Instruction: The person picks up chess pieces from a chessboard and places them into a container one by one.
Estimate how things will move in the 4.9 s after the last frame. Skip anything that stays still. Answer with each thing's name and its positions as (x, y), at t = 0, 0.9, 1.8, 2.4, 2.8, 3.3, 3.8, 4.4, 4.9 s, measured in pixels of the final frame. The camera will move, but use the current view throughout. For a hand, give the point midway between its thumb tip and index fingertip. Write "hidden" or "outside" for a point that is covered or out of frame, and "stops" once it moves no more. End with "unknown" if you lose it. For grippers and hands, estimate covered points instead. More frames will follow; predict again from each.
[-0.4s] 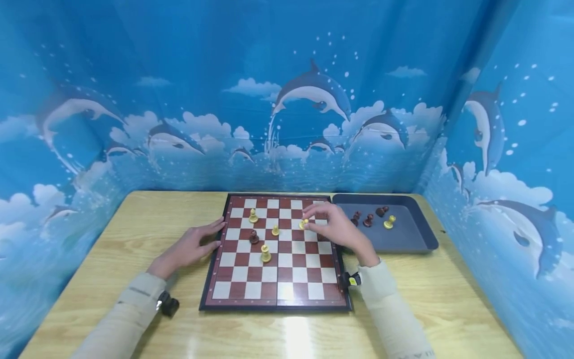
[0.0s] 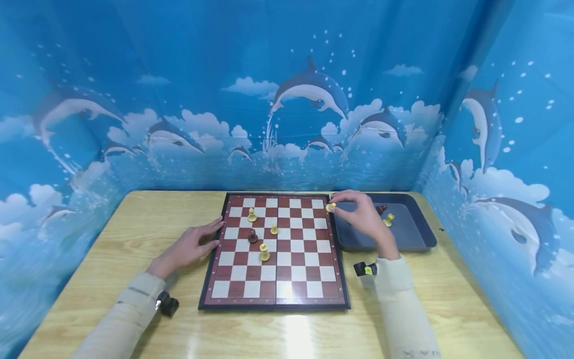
small cream pawn: (330, 206) (370, 202) (381, 211) (359, 244) stops
right hand: (330, 207) (370, 200) (380, 209) (381, 208) (373, 204) (348, 206) (321, 213) (285, 235) (270, 248)

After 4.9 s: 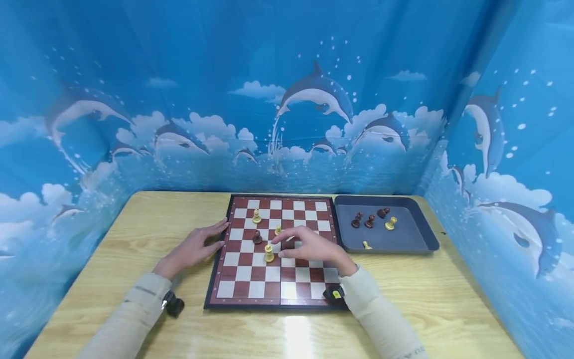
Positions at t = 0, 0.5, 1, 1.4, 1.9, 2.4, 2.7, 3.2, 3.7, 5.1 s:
tall cream chess queen: (269, 253) (268, 253) (267, 248) (286, 235) (312, 221) (328, 214) (336, 212) (352, 208) (367, 208) (382, 219)
right hand: (275, 249) (266, 253) (265, 246) (282, 234) (308, 219) (326, 211) (333, 208) (349, 205) (365, 204) (384, 213)

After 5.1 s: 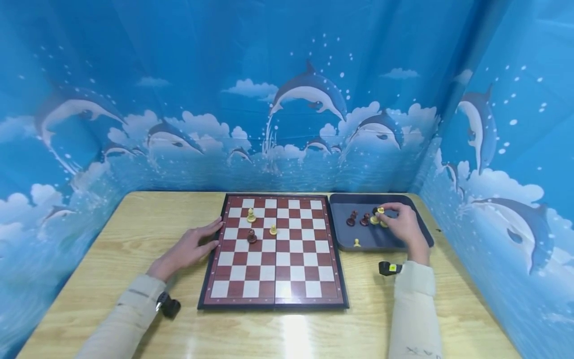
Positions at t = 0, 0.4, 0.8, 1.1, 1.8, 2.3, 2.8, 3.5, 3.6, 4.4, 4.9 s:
small cream pawn: (273, 230) (273, 230) (273, 230) (273, 230) (273, 230) (273, 230) (271, 231) (270, 234) (268, 234) (280, 228) (298, 219)
right hand: (379, 211) (380, 211) (374, 200) (342, 203) (295, 221) (276, 230) (271, 230) (267, 233) (266, 231) (278, 227) (298, 218)

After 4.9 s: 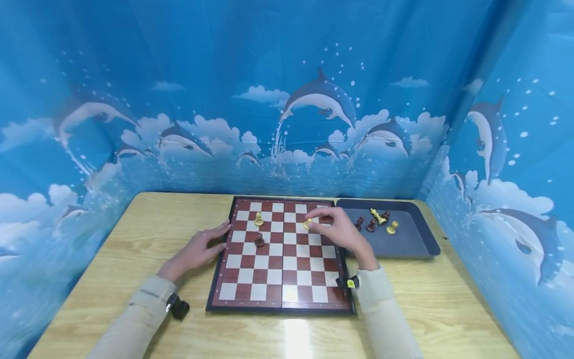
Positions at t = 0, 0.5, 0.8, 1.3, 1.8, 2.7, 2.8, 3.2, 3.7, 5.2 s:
small cream pawn: (307, 223) (340, 216) (362, 217) (388, 219) (388, 223) (381, 236) stops
right hand: (306, 222) (340, 214) (360, 214) (387, 216) (388, 221) (388, 218) (388, 215) (371, 212) (334, 216) (257, 238)

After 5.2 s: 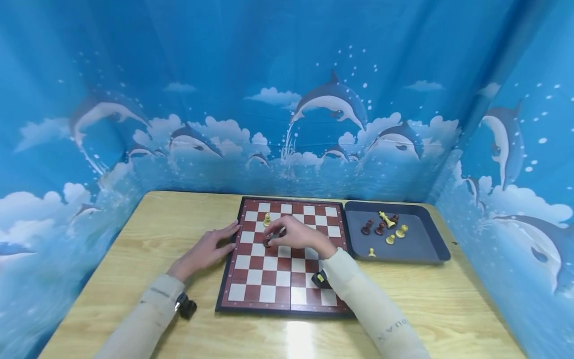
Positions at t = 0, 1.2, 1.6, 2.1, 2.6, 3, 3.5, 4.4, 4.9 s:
dark brown chess piece: (267, 241) (283, 242) (296, 238) (321, 228) (345, 219) (360, 220) (376, 223) (377, 231) (357, 237)
right hand: (266, 239) (281, 239) (293, 238) (319, 226) (343, 218) (358, 217) (374, 218) (382, 226) (379, 221)

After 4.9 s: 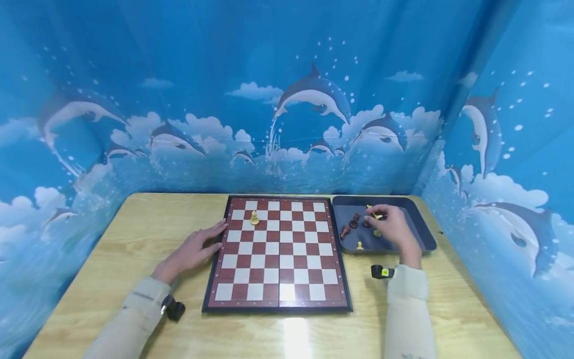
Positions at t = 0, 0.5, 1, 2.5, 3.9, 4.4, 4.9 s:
cream chess bishop: (255, 218) (255, 218) (255, 218) (253, 219) (279, 225) (296, 229) (316, 225)
right hand: (366, 215) (348, 211) (302, 217) (250, 215) (275, 225) (293, 227) (314, 222)

